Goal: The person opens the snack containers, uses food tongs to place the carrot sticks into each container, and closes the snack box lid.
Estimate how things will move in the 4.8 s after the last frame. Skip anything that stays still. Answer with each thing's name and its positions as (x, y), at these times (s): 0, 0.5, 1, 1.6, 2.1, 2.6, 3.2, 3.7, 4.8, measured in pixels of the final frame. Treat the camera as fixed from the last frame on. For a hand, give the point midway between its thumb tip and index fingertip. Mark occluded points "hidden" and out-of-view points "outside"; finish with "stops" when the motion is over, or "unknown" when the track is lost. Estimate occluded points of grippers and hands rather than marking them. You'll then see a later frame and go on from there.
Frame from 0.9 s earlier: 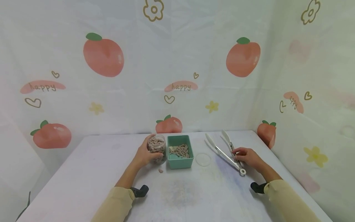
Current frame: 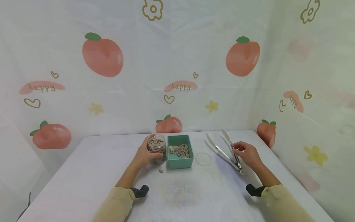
clear round plastic lid: (204, 159) (204, 159) (202, 158) (201, 158) (199, 142) (186, 128) (166, 133) (159, 140) (155, 140)
right hand: (232, 150) (213, 150) (200, 156) (197, 159) (194, 143) (181, 130) (162, 136) (153, 142) (150, 145)

